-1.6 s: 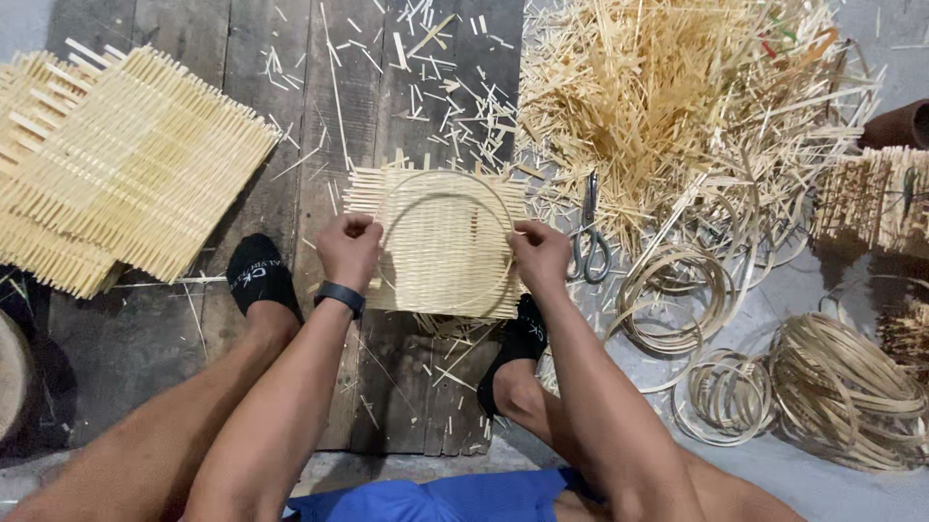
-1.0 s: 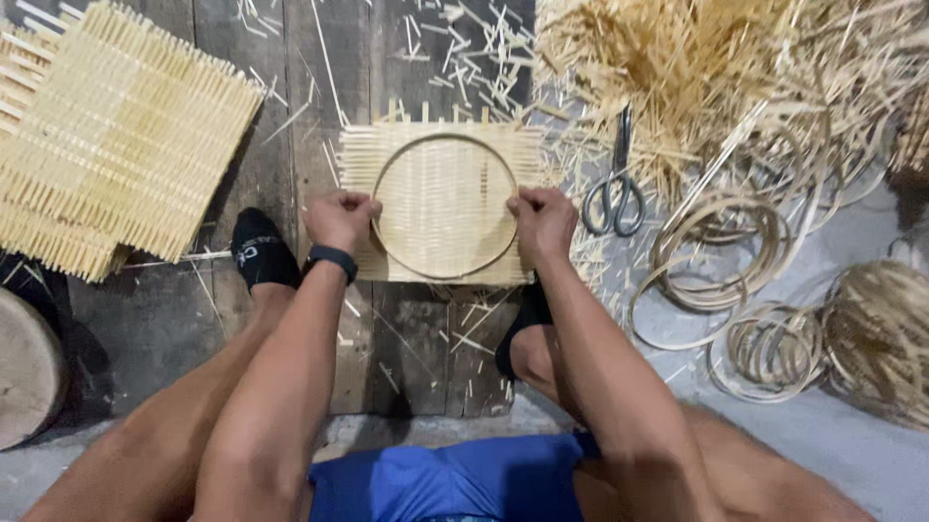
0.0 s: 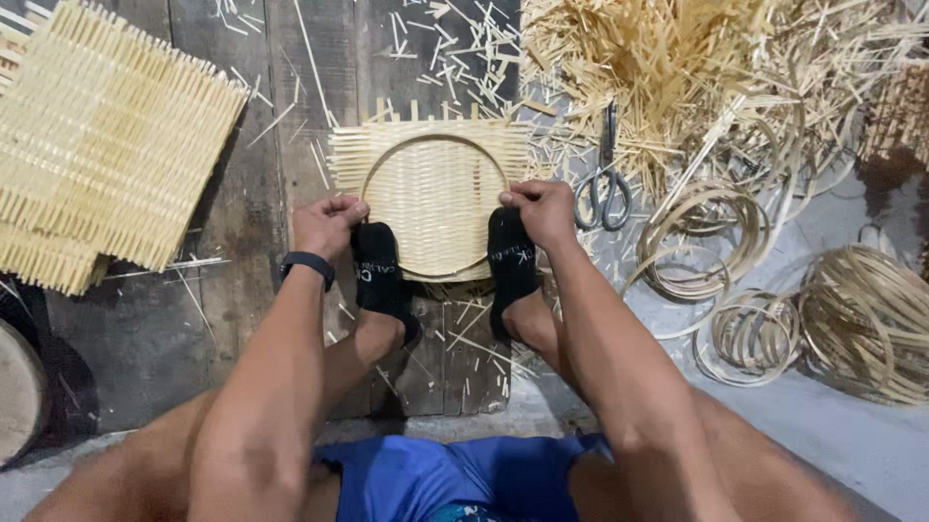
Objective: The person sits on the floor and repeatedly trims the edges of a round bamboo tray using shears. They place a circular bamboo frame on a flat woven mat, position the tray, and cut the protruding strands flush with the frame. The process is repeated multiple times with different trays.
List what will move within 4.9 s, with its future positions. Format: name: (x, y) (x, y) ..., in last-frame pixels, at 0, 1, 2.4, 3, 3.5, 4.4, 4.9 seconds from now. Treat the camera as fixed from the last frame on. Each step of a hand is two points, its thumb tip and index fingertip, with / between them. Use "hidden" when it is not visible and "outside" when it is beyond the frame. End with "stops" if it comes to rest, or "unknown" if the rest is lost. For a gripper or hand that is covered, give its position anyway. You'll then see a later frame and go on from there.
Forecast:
large metal shears: (604, 174) (604, 174) (591, 186) (552, 250) (539, 207) (528, 200) (536, 201)
round wooden mold with handle: hidden hidden (448, 219) (450, 198) (465, 208) (460, 216) (457, 217)
woven bamboo mat: (431, 199) (437, 191) (456, 210) (458, 191) (469, 201) (469, 207) (466, 211)
bamboo hoop: (433, 206) (441, 204) (448, 219) (450, 198) (465, 208) (460, 216) (457, 217)
left hand: (370, 203)/(364, 201) (433, 135)/(433, 140) (439, 266)/(474, 191) (487, 216)/(425, 155) (491, 238)/(444, 170) (469, 253)/(479, 178) (452, 255)/(478, 194)
right hand: (499, 193)/(506, 183) (445, 156)/(448, 152) (574, 220)/(601, 205) (541, 274)/(566, 256) (544, 230)/(574, 218) (553, 209)/(561, 198) (560, 217)/(571, 209)

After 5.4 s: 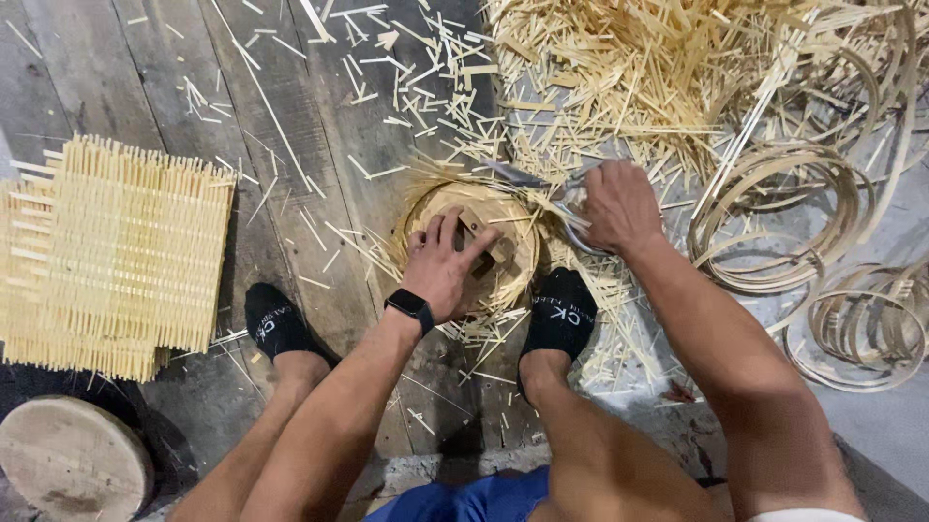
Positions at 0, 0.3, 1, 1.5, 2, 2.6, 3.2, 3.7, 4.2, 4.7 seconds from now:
large metal shears: (552, 194) (553, 193) (558, 200) (547, 201) (542, 204) (525, 204) (538, 205) (546, 199) (529, 215) (621, 170)
round wooden mold with handle: (467, 244) (468, 243) (460, 245) (458, 252) (456, 252) (459, 256) (453, 255) (458, 261) (454, 266) (462, 272)
woven bamboo mat: (467, 244) (467, 243) (460, 245) (458, 252) (456, 252) (459, 256) (453, 255) (458, 261) (454, 266) (462, 272)
bamboo hoop: (467, 244) (468, 243) (460, 245) (458, 252) (456, 252) (459, 256) (453, 255) (458, 261) (454, 266) (462, 272)
left hand: (461, 283)/(497, 228) (454, 284)/(496, 227) (494, 277)/(473, 209) (482, 288)/(489, 244) (494, 268)/(430, 223) (481, 304)/(467, 220) (497, 279)/(460, 217) (493, 308)/(494, 246) (473, 316)/(497, 285) (445, 228)/(393, 211)
right hand: (590, 210)/(602, 184) (577, 216)/(600, 187) (588, 204)/(601, 197) (575, 211)/(587, 186) (564, 223)/(594, 198) (551, 213)/(573, 189) (568, 215)/(585, 195) (561, 219)/(593, 192) (567, 220)/(573, 206) (611, 196)/(635, 192)

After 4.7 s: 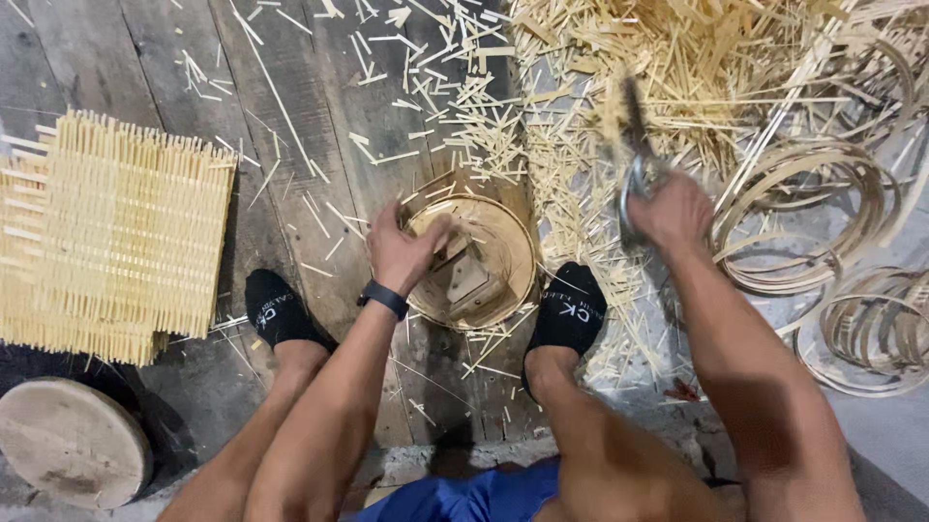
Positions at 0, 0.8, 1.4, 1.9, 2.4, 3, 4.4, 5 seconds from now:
round wooden mold with handle: (469, 264) (481, 269) (481, 267) (477, 263) (472, 257) (469, 239) (556, 228) (580, 240)
woven bamboo mat: (469, 264) (483, 269) (482, 266) (479, 264) (472, 258) (467, 242) (329, 141) outside
bamboo hoop: (469, 264) (483, 269) (482, 266) (479, 264) (472, 258) (467, 242) (329, 141) outside
left hand: (453, 218)/(400, 198) (493, 267)/(439, 198) (478, 198)/(469, 200) (407, 226)/(408, 234) (412, 246)/(416, 247) (450, 287)/(452, 277) (312, 192)/(330, 184) outside
right hand: (625, 189)/(650, 186) (628, 206)/(660, 176) (528, 230)/(537, 231) (536, 255)/(541, 247) (537, 248)/(535, 247) (523, 254)/(524, 266) (612, 240)/(594, 192) (635, 251)/(620, 204)

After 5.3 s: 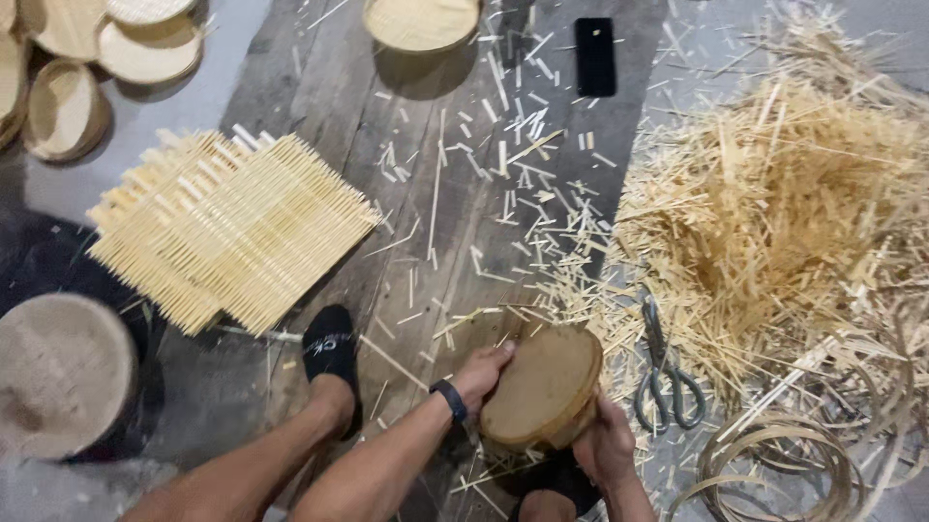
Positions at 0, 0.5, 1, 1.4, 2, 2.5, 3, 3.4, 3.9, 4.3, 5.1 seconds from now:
round wooden mold with handle: (541, 387) (504, 353) (501, 350) (501, 350) hidden hidden hidden hidden hidden hidden hidden
woven bamboo mat: (269, 232) (269, 232) (269, 221) (325, 173) (501, 358) (503, 360) (486, 375) (506, 370) stops
bamboo hoop: outside outside outside outside outside outside outside outside outside outside (566, 437)
left hand: (513, 343)/(518, 355) (312, 256)/(292, 220) (291, 278)/(278, 246) (350, 282)/(355, 273) (434, 343)/(431, 328) (470, 398)/(450, 392) (438, 436)/(443, 432) (455, 455)/(456, 460) (598, 387)/(605, 390) (569, 442)/(580, 445) (453, 315)/(469, 344)
right hand: (606, 401)/(574, 376) (559, 391)/(547, 398) (566, 405)/(552, 405) (594, 390)/(568, 386) (554, 387)/(559, 376) (552, 388)/(557, 377) (564, 404)/(580, 398) outside outside (586, 481)/(595, 466) (735, 396)/(678, 405)

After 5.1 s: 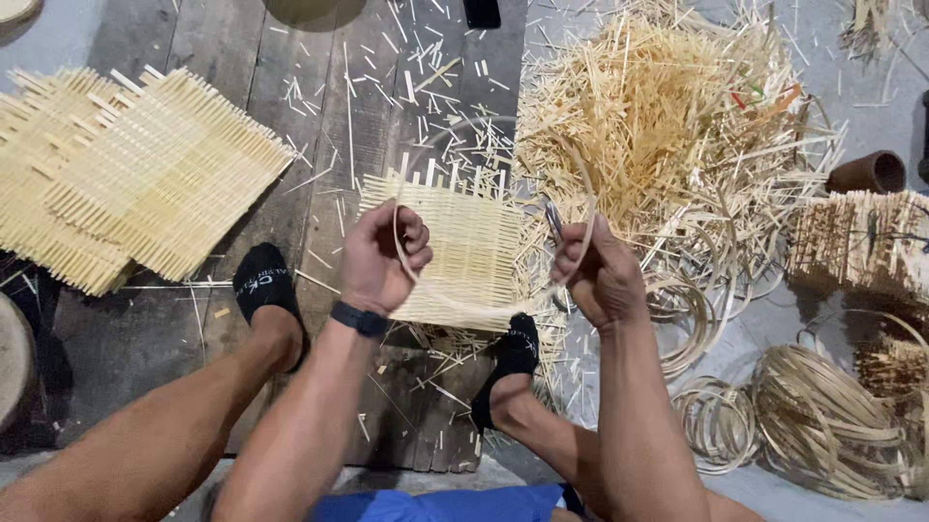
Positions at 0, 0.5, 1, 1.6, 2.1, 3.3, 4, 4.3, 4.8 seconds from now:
bamboo hoop: (493, 254) (465, 300) (455, 304) (437, 264) (432, 264) (431, 268) (446, 262) stops
left hand: (386, 193)/(405, 215) (417, 202)/(407, 230) (420, 212)/(412, 239) (378, 253)/(372, 245) (375, 245)/(365, 245) (377, 254)/(370, 250) (441, 217)/(442, 210) (439, 225)/(438, 215) (436, 219)/(438, 217)
right hand: (606, 214)/(571, 234) (551, 232)/(540, 267) (541, 243)/(524, 271) (494, 271)/(501, 268) (489, 272)/(494, 265) (484, 271)/(490, 269) (401, 336)/(410, 278) (411, 330)/(408, 283) (388, 326)/(399, 285)

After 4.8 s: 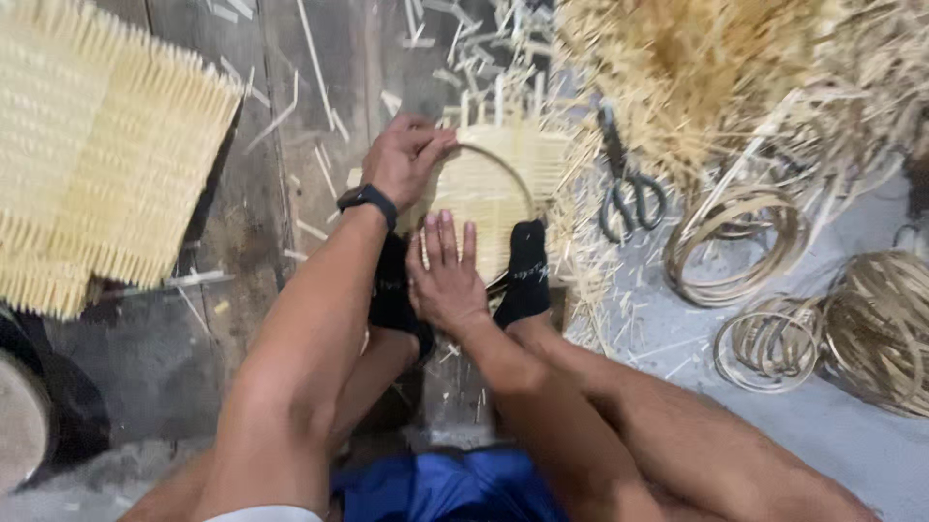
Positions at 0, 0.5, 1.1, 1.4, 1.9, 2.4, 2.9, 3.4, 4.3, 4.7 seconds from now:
large metal shears: (621, 177) (621, 177) (621, 177) (621, 177) (621, 205) (608, 236) (568, 204) stops
round wooden mold with handle: hidden hidden hidden (459, 207) (463, 197) (471, 208) (474, 213) (477, 223) (464, 225) (466, 229)
woven bamboo mat: (467, 196) (460, 219) (489, 206) (463, 210) (466, 197) (478, 209) (481, 216) (484, 228) (466, 226) (471, 228)
left hand: (449, 143)/(450, 136) (447, 144)/(445, 148) (468, 185)/(459, 142) (430, 269)/(460, 251) (501, 218)/(455, 167) (500, 240)/(448, 159) (498, 242)/(448, 168) (492, 265)/(476, 178) (487, 246)/(441, 183) (467, 263)/(461, 184)
right hand: (409, 280)/(414, 234) (471, 145)/(470, 150) (703, 170)/(711, 177) (626, 226)/(625, 222) (601, 237)/(609, 220) (586, 254)/(610, 236) (575, 219)/(591, 205) (570, 222)/(591, 198) (561, 226)/(588, 200) (568, 221)/(589, 205)

